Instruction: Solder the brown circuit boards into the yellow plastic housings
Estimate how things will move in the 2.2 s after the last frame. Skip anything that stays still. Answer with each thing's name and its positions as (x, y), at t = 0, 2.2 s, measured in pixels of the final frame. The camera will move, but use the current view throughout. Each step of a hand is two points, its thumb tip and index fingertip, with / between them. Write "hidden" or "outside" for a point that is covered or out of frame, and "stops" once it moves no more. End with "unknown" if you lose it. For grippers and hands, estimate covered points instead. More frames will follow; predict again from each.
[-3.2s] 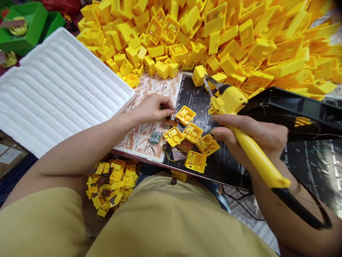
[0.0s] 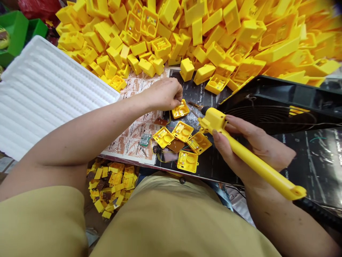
yellow plastic housing: (181, 109) (174, 116)
left hand: (175, 104)/(177, 105) (172, 112)/(173, 109)

